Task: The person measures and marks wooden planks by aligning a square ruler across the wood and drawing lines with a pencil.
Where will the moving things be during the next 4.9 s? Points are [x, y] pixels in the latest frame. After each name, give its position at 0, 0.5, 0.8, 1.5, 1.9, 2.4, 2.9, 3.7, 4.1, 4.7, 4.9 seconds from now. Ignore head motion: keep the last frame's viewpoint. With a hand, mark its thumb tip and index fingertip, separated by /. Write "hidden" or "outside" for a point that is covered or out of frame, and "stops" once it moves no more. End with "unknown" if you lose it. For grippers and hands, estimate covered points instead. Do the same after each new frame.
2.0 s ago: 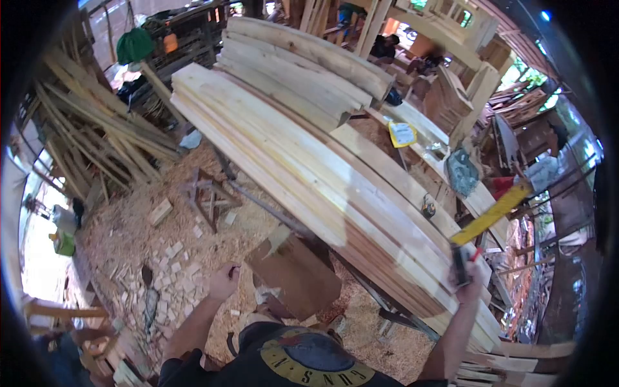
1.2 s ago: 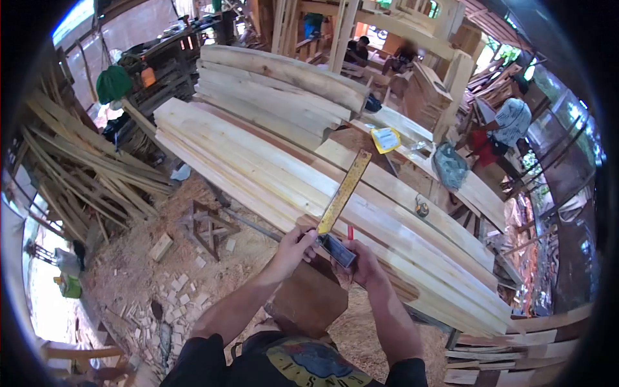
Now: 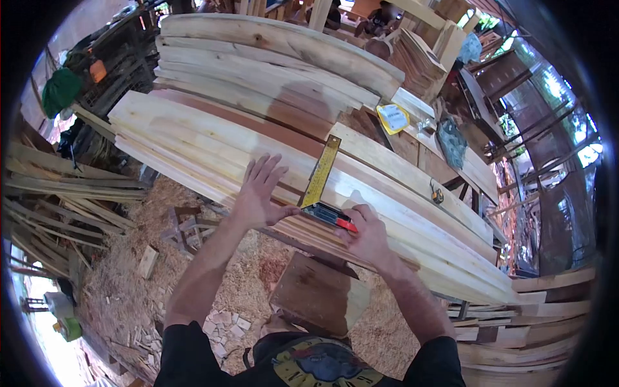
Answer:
yellow try square with black handle: [318, 182] [320, 174] [319, 174] stops
red carpenter pencil: [345, 224] [347, 222] [347, 222] [347, 221] [346, 221] [346, 219] [347, 218] [349, 220] [347, 219] [347, 219] [360, 212]
left hand: [297, 211]/[287, 169] [303, 212]/[293, 175] [303, 209]/[293, 175] [300, 210]/[294, 174] [301, 209]/[293, 175] [300, 209]/[295, 174] [299, 209]/[314, 193] [313, 214]/[311, 192] [326, 227]/[331, 202] [324, 224]/[336, 202] [323, 224]/[336, 202]
right hand: [340, 232]/[345, 213] [338, 228]/[345, 209] [336, 229]/[344, 208] [337, 227]/[344, 207] [337, 227]/[344, 207] [336, 226]/[343, 207] [335, 226]/[342, 207] [338, 226]/[344, 207] [339, 223]/[343, 206] [338, 223]/[344, 207] [351, 213]/[351, 204]

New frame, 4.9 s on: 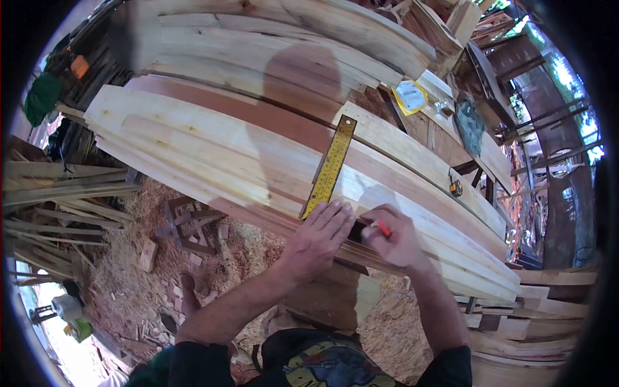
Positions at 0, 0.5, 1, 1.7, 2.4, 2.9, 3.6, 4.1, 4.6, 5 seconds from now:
yellow try square with black handle: [328, 172] [332, 169] [335, 159] [335, 162] [328, 173] [386, 176] [401, 194] [398, 198] [415, 215] [431, 208]
red carpenter pencil: [382, 228] [367, 178] [328, 164] [322, 158] [410, 239] [420, 238] [429, 228] [428, 240] [452, 251] [456, 261]
left hand: [336, 242]/[352, 215] [339, 243]/[349, 218] [337, 245]/[346, 224] [337, 242]/[349, 218] [339, 242]/[355, 222] [370, 231]/[389, 218] [274, 142]/[265, 124] [256, 136]/[254, 120] [259, 137]/[255, 120] [271, 141]/[265, 123]
right hand: [370, 229]/[371, 218] [341, 172]/[334, 178] [311, 187]/[315, 185] [310, 179]/[314, 174] [403, 247]/[401, 234] [402, 248]/[413, 223] [421, 249]/[427, 228] [420, 261]/[431, 241] [447, 261]/[457, 242] [447, 236]/[425, 231]

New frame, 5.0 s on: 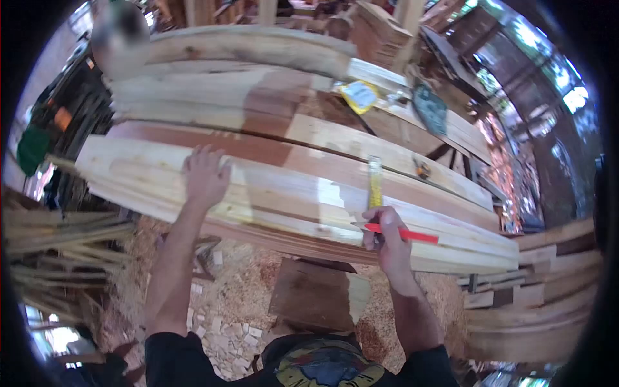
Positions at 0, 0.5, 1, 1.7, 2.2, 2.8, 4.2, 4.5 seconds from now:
yellow try square with black handle: [375, 192] [375, 206] stops
red carpenter pencil: [402, 233] [311, 223] [305, 227] [303, 229] [303, 229] [302, 229] [310, 223] [290, 223]
right hand: [384, 211]/[364, 213] [286, 214]/[286, 212] [280, 214]/[283, 213] [281, 214]/[282, 214] [281, 215]/[282, 213] [281, 215]/[282, 215] [283, 214]/[284, 215] [265, 211]/[268, 211]

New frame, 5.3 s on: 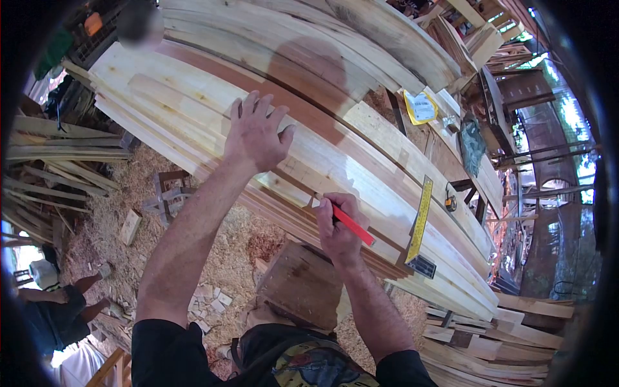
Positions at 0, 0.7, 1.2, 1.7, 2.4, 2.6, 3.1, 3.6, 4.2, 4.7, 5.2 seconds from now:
red carpenter pencil: [348, 222] [346, 222] [347, 222] [372, 219] [445, 307] [440, 311] [465, 300] [471, 277] stops
left hand: [288, 128]/[281, 107] [288, 128]/[281, 107] [289, 128]/[281, 106] [288, 128]/[283, 108] [288, 127]/[284, 106] [284, 125]/[282, 108] [379, 216]/[383, 200] [412, 240]/[418, 227] stops
right hand: [324, 198]/[329, 198] [323, 200]/[327, 200] [324, 200]/[327, 200] [338, 206]/[335, 210] [441, 301]/[445, 296] [438, 311]/[446, 304] [461, 302]/[470, 297] [472, 280]/[476, 281] stops

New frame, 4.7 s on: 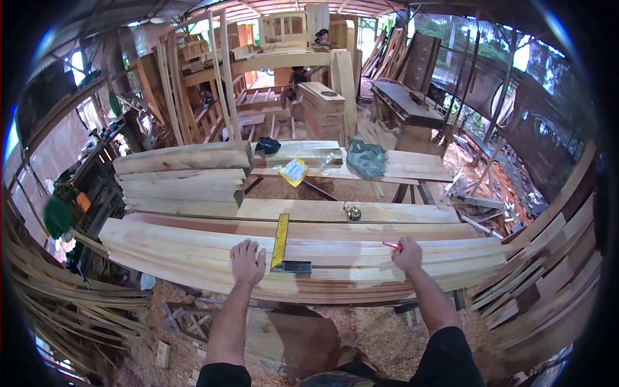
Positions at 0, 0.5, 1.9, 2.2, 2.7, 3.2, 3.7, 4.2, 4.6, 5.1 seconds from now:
yellow try square with black handle: [280, 245] [280, 245] [283, 237] [285, 229] [292, 240] [311, 243] [314, 251] [321, 220] [342, 227] [343, 232]
red carpenter pencil: [393, 246] [393, 248] [395, 262] [394, 254] [394, 221] [358, 224] [354, 229] [359, 222] [365, 214] [364, 226]
long narrow pale wooden plank: [279, 255] [279, 255] [300, 253] [301, 251] [302, 242] [291, 226] stops
left hand: [263, 253]/[256, 245] [264, 251]/[257, 243] [291, 249]/[275, 240] [291, 241]/[276, 232] [303, 254]/[287, 252] [324, 255]/[305, 252] [324, 260]/[307, 256] [333, 234]/[319, 227] [319, 218]/[288, 204] [490, 199]/[471, 220]
right hand: [397, 248]/[400, 247] [398, 249]/[400, 248] [403, 263]/[402, 254] [402, 256]/[403, 247] [398, 222]/[398, 214] [365, 225]/[364, 216] [358, 230]/[358, 221] [366, 230]/[360, 229] [370, 223]/[365, 223] [369, 230]/[367, 226]

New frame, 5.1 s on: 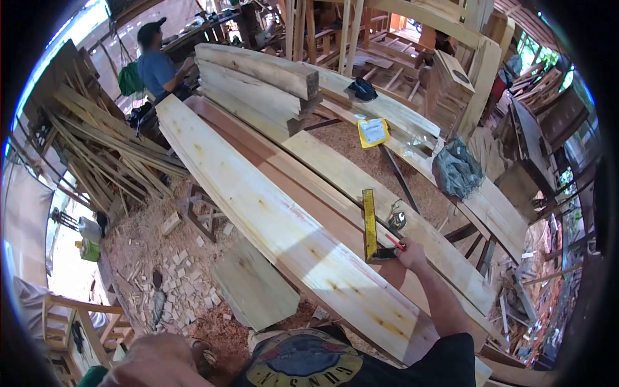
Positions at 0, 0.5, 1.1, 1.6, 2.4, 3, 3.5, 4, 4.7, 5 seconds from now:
yellow try square with black handle: [370, 231] [371, 231] [373, 209] [245, 182] [214, 167] [216, 167] stops
red carpenter pencil: [396, 242] [401, 237] [389, 233] [248, 216] [203, 194] [203, 195] [204, 195] [204, 194] [245, 167] [249, 161]
right hand: [396, 251]/[399, 245] [401, 247]/[405, 241] [381, 248]/[385, 235] [246, 225]/[253, 209] [203, 201]/[209, 187] [204, 198]/[209, 186] [205, 199]/[210, 187] [205, 198]/[209, 186] [237, 161]/[238, 166] [239, 157]/[243, 157]

